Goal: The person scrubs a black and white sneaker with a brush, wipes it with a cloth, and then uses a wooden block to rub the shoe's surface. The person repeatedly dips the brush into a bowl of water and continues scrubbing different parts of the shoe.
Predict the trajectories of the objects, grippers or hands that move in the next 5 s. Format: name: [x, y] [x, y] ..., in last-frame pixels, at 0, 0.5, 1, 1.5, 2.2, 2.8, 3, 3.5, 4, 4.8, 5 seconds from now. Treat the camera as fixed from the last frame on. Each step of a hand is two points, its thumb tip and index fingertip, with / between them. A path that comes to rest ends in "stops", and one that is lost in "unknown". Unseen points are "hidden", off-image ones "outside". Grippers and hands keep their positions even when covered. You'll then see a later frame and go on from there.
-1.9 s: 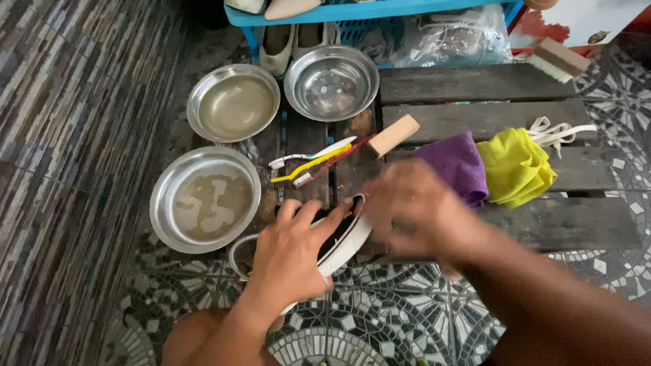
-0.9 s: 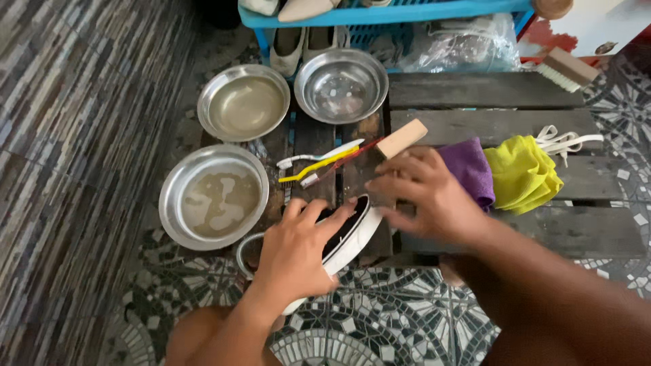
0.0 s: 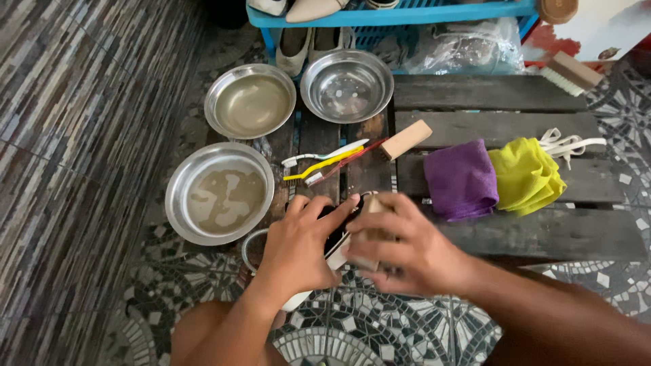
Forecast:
wooden scrub brush: [366, 234] [399, 200] [391, 215] [375, 239] [374, 245] [411, 196] [376, 239] [404, 200] [392, 216] [386, 221] [389, 206]
right hand: [359, 274]/[346, 254] [380, 211]/[380, 190] [377, 237]/[379, 221] [367, 275]/[362, 253] [366, 285]/[357, 266] [389, 209]/[394, 186] [365, 273]/[357, 256] [385, 213]/[392, 194] [372, 228]/[372, 211] [365, 243]/[369, 229] [375, 225]/[369, 209]

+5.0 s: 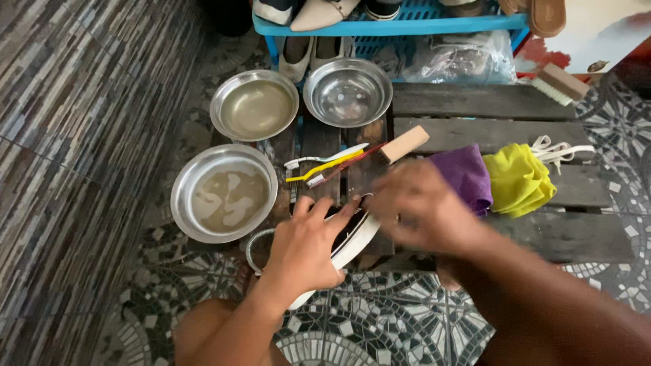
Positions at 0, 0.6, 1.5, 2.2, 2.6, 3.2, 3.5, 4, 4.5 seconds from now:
wooden scrub brush: [389, 205] [376, 215] [388, 198] [391, 187] [380, 202] [387, 185] [373, 210] [389, 185] [367, 227]
left hand: [335, 270]/[353, 207] [333, 264]/[346, 199] [333, 265]/[345, 200] [332, 265]/[348, 199] stops
right hand: [375, 223]/[370, 208] [374, 250]/[361, 229] [375, 226]/[373, 210] [379, 203]/[377, 190] [368, 222]/[359, 212] [376, 200]/[367, 186] [372, 233]/[354, 219] [377, 204]/[364, 186] [374, 264]/[352, 241]

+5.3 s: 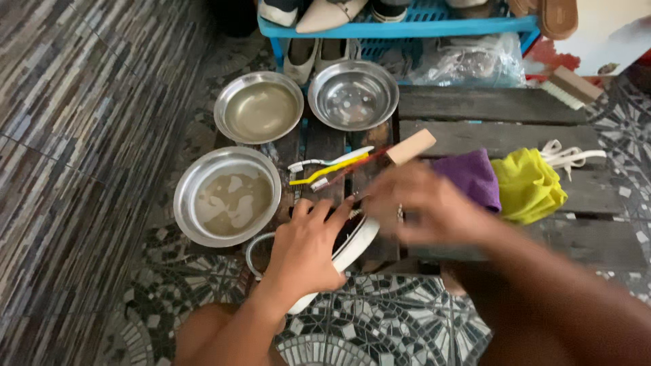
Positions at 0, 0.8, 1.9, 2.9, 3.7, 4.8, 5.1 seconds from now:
wooden scrub brush: [384, 207] [393, 195] [391, 199] [372, 233] [392, 208] [375, 237] [373, 234]
right hand: [381, 230]/[369, 213] [379, 211]/[377, 199] [380, 214]/[377, 200] [363, 269]/[355, 247] [379, 219]/[383, 200] [366, 252]/[367, 233] [362, 270]/[353, 247]

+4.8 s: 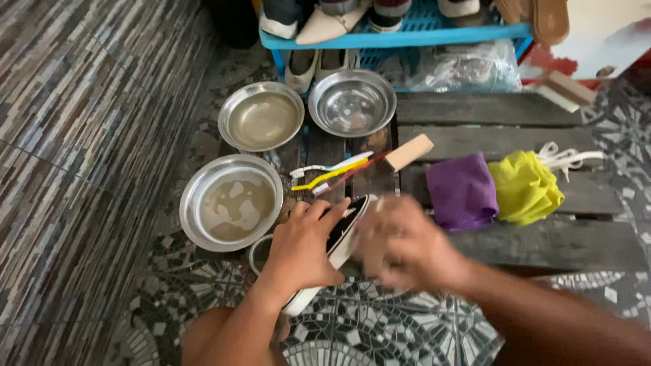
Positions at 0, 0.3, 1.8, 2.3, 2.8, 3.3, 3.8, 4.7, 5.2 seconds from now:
wooden scrub brush: [373, 238] [372, 236] [377, 235] [389, 219] [408, 196] [380, 229] [374, 245] [404, 200] [399, 205]
right hand: [365, 253]/[366, 234] [361, 270]/[352, 248] [362, 261]/[367, 241] [376, 240]/[376, 222] [390, 210]/[395, 193] [365, 255]/[372, 243] [364, 285]/[358, 265] [389, 203]/[393, 201] [382, 214]/[387, 216]

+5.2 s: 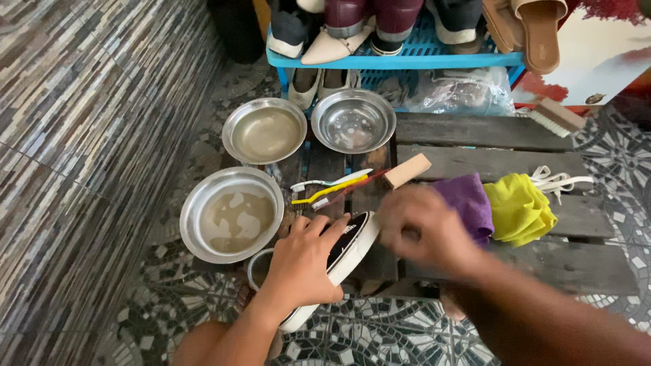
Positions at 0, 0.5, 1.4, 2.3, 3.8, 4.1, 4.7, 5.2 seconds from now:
wooden scrub brush: [399, 224] [372, 268] [384, 224] [392, 214] [394, 200] [391, 208] [362, 252] [375, 234]
right hand: [382, 232]/[388, 234] [367, 312]/[357, 281] [373, 244]/[364, 232] [373, 225]/[381, 227] [381, 214]/[372, 194] [381, 222]/[371, 201] [353, 281]/[344, 261] [363, 261]/[363, 238]

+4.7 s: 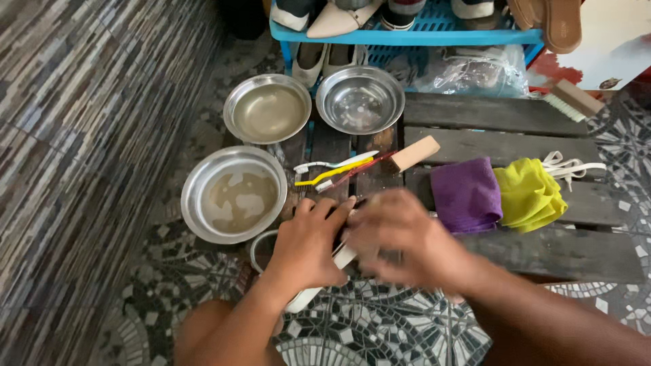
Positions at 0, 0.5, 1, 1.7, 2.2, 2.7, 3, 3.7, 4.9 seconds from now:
wooden scrub brush: [366, 236] [380, 218] [390, 207] [396, 210] [387, 214] [364, 254] [385, 228] [397, 216] [385, 228]
right hand: [357, 265]/[348, 245] [367, 245]/[368, 222] [376, 219]/[377, 204] [379, 234]/[386, 216] [365, 223]/[369, 210] [348, 286]/[336, 271] [371, 247]/[376, 233] [377, 223]/[387, 216] [371, 242]/[373, 220]

